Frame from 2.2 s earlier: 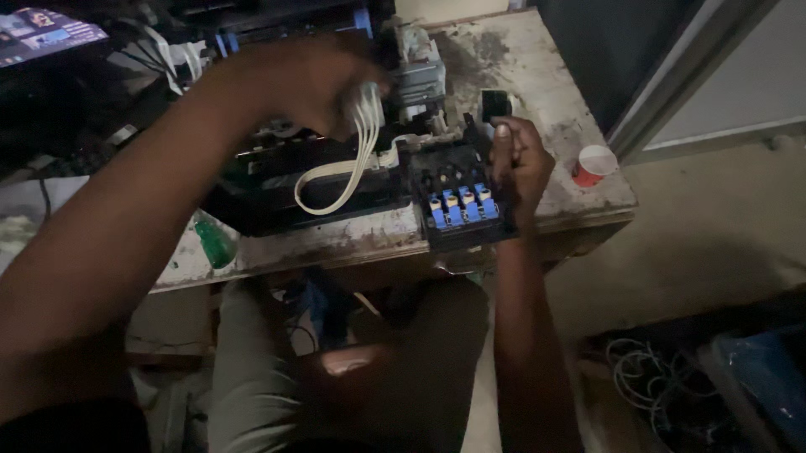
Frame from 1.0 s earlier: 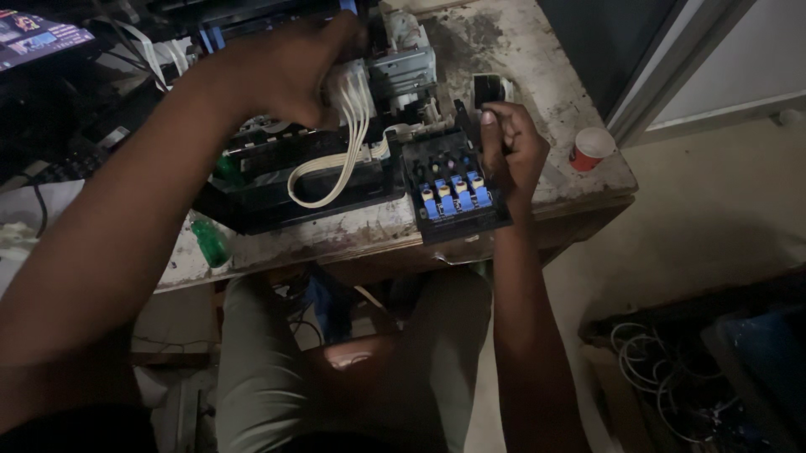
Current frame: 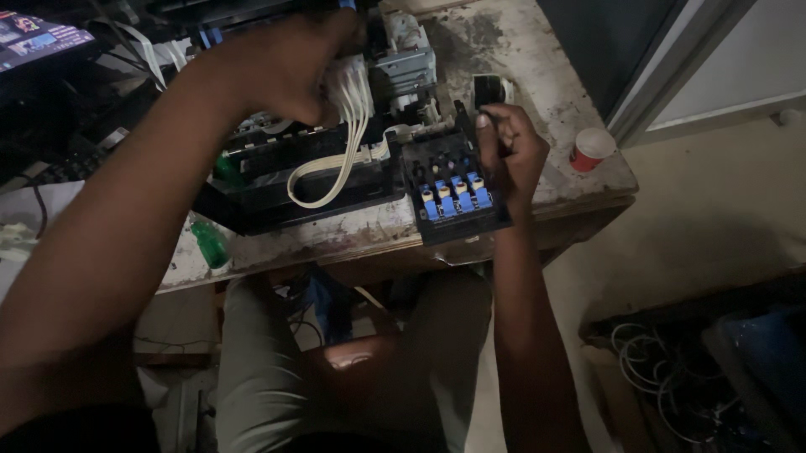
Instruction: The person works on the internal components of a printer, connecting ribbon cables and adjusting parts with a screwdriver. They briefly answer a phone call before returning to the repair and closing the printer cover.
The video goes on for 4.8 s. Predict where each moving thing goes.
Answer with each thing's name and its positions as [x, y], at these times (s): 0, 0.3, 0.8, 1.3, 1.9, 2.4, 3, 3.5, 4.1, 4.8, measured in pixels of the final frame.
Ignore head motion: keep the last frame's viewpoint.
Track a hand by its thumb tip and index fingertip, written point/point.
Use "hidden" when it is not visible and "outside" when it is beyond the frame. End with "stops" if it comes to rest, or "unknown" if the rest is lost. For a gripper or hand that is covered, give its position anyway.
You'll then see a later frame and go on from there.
white ink damper carriage with tubes: [349, 83] [350, 88] [359, 111] [352, 127] [352, 132] [357, 131] [363, 119] [368, 109] [365, 108] [361, 103]
left hand: [326, 120]/[349, 39] [330, 126]/[353, 44] [330, 140]/[354, 58] [313, 146]/[316, 106] [337, 146]/[337, 88] [332, 135]/[353, 73] [322, 143]/[356, 65] [162, 248]/[152, 233] [165, 217]/[166, 199] [164, 211]/[164, 194]
right hand: [482, 116]/[481, 113] [481, 117]/[480, 115] [494, 133]/[493, 125] [513, 169]/[507, 166] [510, 173]/[504, 171] [505, 159]/[500, 159] [499, 148]/[495, 149] [502, 129]/[508, 111] [346, 129]/[310, 71] [356, 120]/[327, 95]

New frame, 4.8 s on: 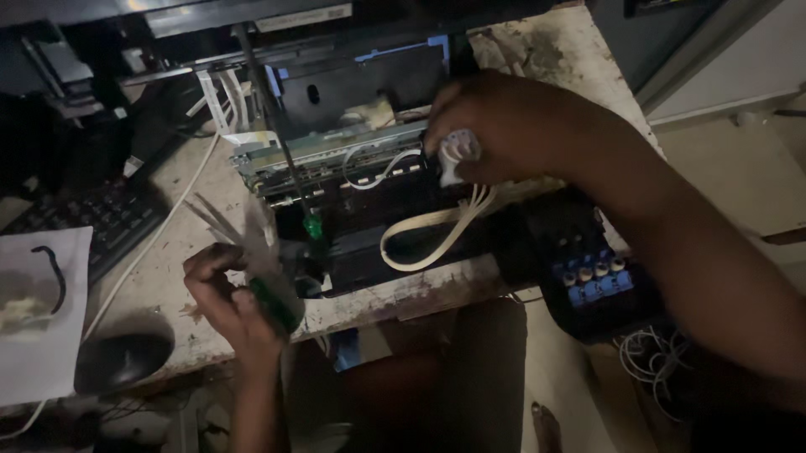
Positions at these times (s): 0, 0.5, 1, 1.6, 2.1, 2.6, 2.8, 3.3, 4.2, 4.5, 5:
left hand: [244, 288]/[225, 257] [244, 291]/[225, 258] [242, 291]/[217, 260] [223, 292]/[202, 264] [125, 323]/[156, 284] [192, 313]/[179, 276] [206, 305]/[192, 274] [202, 314]/[198, 275] [409, 332]/[400, 300] [492, 259]/[464, 178] [444, 247]/[473, 177]
right hand: [463, 179]/[427, 148] [470, 173]/[435, 143] [465, 170]/[434, 126] [519, 111]/[473, 89] [497, 115]/[472, 103] [500, 138]/[451, 138] [499, 139]/[451, 141] [464, 163]/[442, 142] [569, 52]/[569, 38] [576, 61]/[581, 56] [584, 57]/[589, 48]

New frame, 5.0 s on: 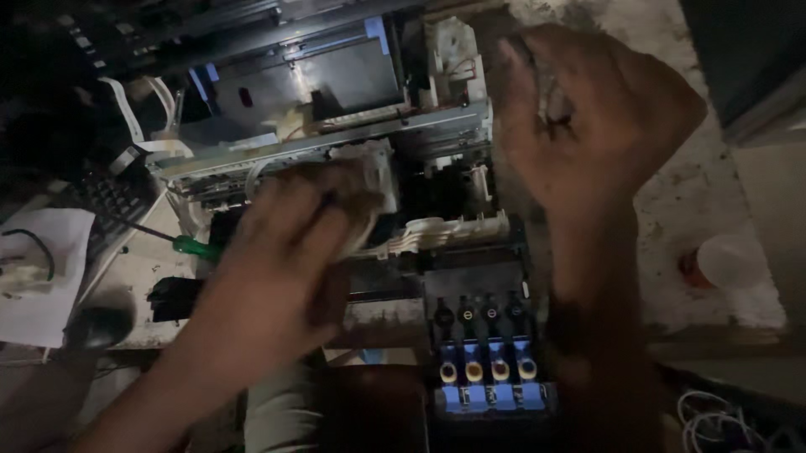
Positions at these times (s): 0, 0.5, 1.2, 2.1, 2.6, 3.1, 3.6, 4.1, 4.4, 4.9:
left hand: [337, 288]/[362, 213] [316, 237]/[365, 142] [314, 235]/[376, 146] [299, 231]/[335, 192] [362, 298]/[374, 240] [398, 266]/[385, 216] [404, 266]/[397, 210] [403, 268]/[393, 217] [381, 318]/[384, 280] [171, 346]/[146, 342]
right hand: [518, 55]/[529, 40] [504, 54]/[509, 30] [500, 61]/[501, 42] [492, 57]/[502, 45] [460, 81]/[469, 79] [453, 86]/[463, 81] [462, 88]/[472, 84] [469, 89]/[490, 93] [497, 81]/[522, 86] [489, 146]/[481, 108]

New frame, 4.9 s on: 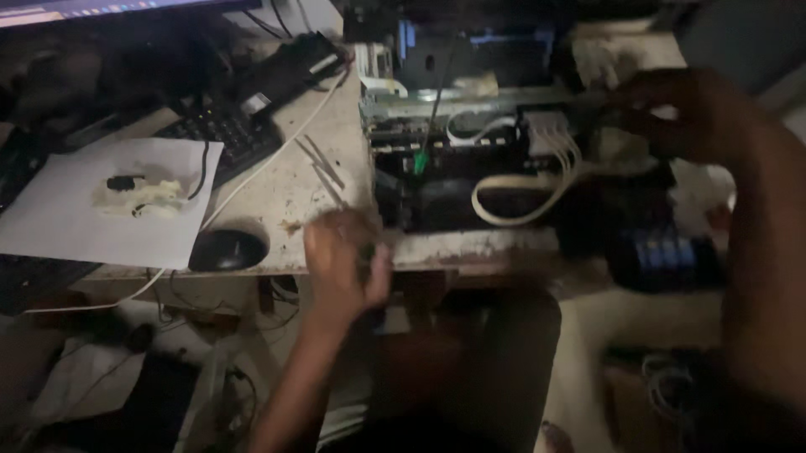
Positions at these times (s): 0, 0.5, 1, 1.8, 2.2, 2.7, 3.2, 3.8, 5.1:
left hand: [386, 242]/[374, 233] [340, 205]/[323, 186] [332, 212]/[321, 198] [328, 206]/[323, 199] [176, 281]/[141, 273] outside outside outside unknown
right hand: [618, 121]/[609, 98] [534, 144]/[543, 127] [511, 154]/[521, 136] [512, 175]/[526, 160] [290, 268]/[275, 248] [232, 281]/[209, 232] [238, 283]/[214, 232] [239, 272]/[195, 256] [234, 233]/[228, 190]

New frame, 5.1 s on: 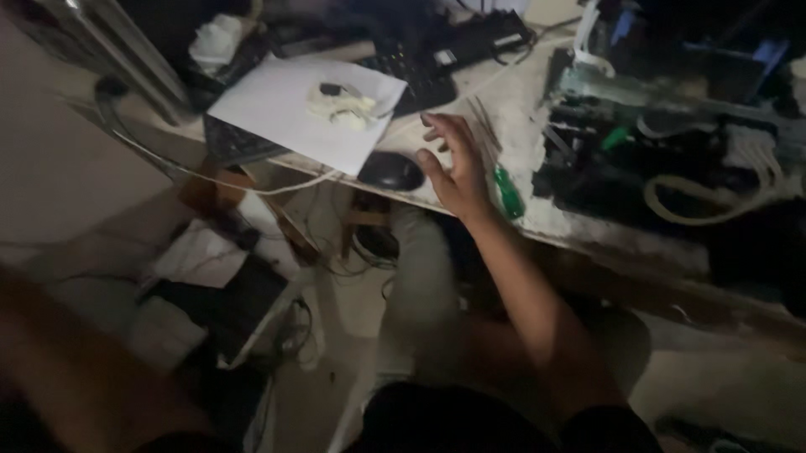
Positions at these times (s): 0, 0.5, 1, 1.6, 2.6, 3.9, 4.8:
black smartphone: hidden [319, 154] [363, 170] [349, 174] [328, 170] [266, 120] [272, 129]
right hand: [416, 154]/[424, 116] [408, 256]/[438, 182] [391, 243]/[405, 179] [377, 250]/[381, 189] [346, 233]/[359, 176] [277, 167]/[291, 124] [647, 237]/[655, 231]

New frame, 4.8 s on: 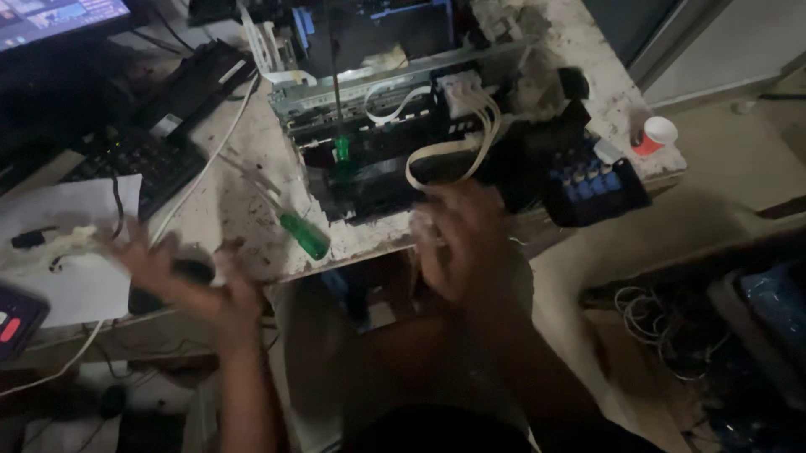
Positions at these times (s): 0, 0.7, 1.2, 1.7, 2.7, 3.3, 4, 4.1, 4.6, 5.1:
left hand: [214, 256]/[143, 246] [244, 192]/[225, 169] [263, 193]/[241, 182] [237, 200]/[224, 175] [472, 151]/[470, 109] [472, 151]/[470, 142] [459, 163]/[454, 159] [463, 161]/[457, 160] [456, 150]/[448, 155] [459, 159]/[448, 161]
right hand: [420, 227]/[421, 219] [430, 119]/[448, 90] unknown

